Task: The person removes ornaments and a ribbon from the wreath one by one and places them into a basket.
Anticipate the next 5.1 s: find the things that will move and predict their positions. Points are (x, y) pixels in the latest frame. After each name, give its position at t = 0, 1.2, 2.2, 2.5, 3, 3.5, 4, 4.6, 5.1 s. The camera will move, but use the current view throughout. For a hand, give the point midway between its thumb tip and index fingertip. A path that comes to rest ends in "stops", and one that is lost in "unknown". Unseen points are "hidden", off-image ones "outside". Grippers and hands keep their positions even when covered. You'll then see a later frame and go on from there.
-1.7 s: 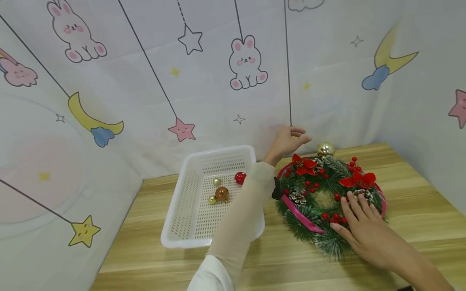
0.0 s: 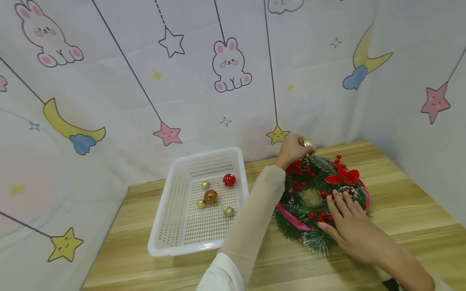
large shiny gold ball ornament: (308, 146) (304, 154) (309, 161) (309, 155) (314, 156) (316, 155) (307, 159) (292, 156) (281, 152)
left hand: (304, 149) (301, 154) (305, 165) (305, 157) (312, 159) (313, 158) (304, 164) (291, 160) (282, 152)

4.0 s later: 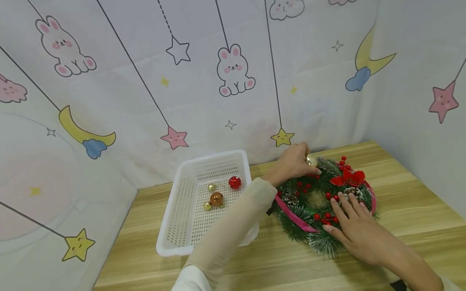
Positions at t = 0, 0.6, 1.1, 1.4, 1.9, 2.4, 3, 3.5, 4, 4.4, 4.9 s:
large shiny gold ball ornament: (311, 160) (295, 158) (284, 154) (271, 155) (251, 167) (237, 177) (225, 197) (218, 209) (214, 218) (214, 219) (209, 223)
left hand: (309, 165) (295, 162) (286, 154) (273, 157) (253, 167) (238, 177) (225, 196) (216, 209) (214, 217) (214, 218) (212, 213)

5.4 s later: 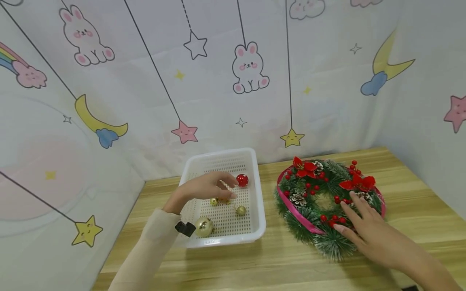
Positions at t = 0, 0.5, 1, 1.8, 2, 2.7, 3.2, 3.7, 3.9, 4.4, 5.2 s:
pink ribbon: (299, 216) (299, 216) (299, 216) (299, 216) (299, 216) (299, 216) (299, 215) (322, 159) (323, 157) (325, 153) (325, 154)
left hand: (233, 191) (246, 175) (263, 162) (282, 155) (284, 158) (284, 163) (281, 168) (279, 164) (278, 160) (280, 157) (282, 159)
right hand: (331, 213) (347, 198) (364, 178) (360, 160) (357, 161) (352, 167) (351, 163) (347, 158) (350, 155) (352, 148) (352, 149)

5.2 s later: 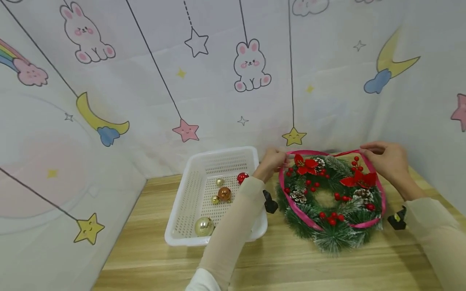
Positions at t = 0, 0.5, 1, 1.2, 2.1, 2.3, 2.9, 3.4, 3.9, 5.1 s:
pink ribbon: (328, 154) (329, 155) (324, 154) (324, 152) (350, 133) (344, 141) (341, 145) (319, 172) (295, 192) (254, 171)
left hand: (284, 158) (284, 159) (287, 157) (286, 156) (329, 172) (342, 179) (321, 183) (287, 190) (279, 180) (232, 149)
right hand: (354, 149) (343, 154) (326, 155) (326, 151) (340, 113) (334, 109) (375, 87) (352, 153) (332, 205) (332, 208)

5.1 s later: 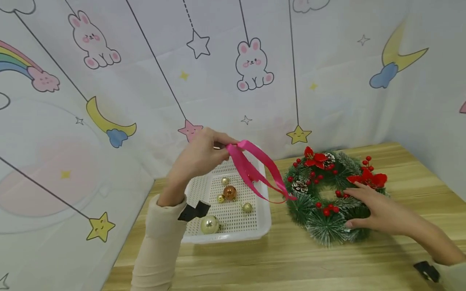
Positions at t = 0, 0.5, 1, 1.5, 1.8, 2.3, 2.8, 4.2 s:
pink ribbon: (255, 170) (225, 165) (217, 165) (224, 181) (228, 190) (233, 204) (235, 208) hidden
left hand: (234, 149) (213, 140) (207, 146) (216, 164) (220, 175) (227, 193) (227, 200) unknown

